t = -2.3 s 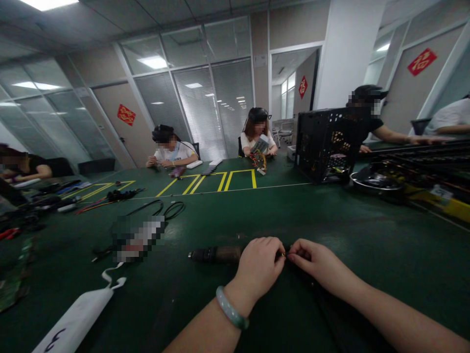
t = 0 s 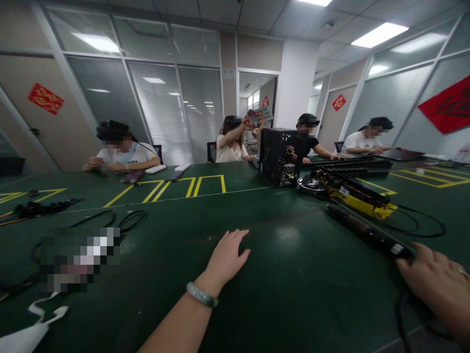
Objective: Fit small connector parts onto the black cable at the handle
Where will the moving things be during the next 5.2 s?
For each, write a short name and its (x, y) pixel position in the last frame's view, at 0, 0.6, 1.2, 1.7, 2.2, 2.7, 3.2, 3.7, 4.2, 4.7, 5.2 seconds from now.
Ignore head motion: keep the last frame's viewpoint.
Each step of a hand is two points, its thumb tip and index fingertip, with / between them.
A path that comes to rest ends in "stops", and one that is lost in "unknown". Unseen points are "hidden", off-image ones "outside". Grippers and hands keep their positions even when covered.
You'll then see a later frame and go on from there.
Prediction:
black electric screwdriver with cable: (369, 231) (336, 226) (208, 248) stops
left hand: (248, 252)/(248, 232) (248, 248)/(247, 228) (240, 232)/(241, 219) (234, 231)/(237, 220) (238, 246)/(244, 237) (240, 247)/(244, 240) (241, 246)/(243, 241) (243, 248)/(244, 241) (243, 246)/(246, 243) (242, 246)/(244, 243) (246, 245)/(248, 242)
right hand: (393, 254)/(408, 242) (352, 239)/(358, 232) (235, 249)/(227, 235) (250, 249)/(255, 247) (252, 251)/(254, 254) (252, 244)/(252, 245) (253, 246)/(251, 247) (251, 246)/(249, 247) (251, 246)/(249, 247) (252, 246)/(251, 247) (255, 244)/(254, 244)

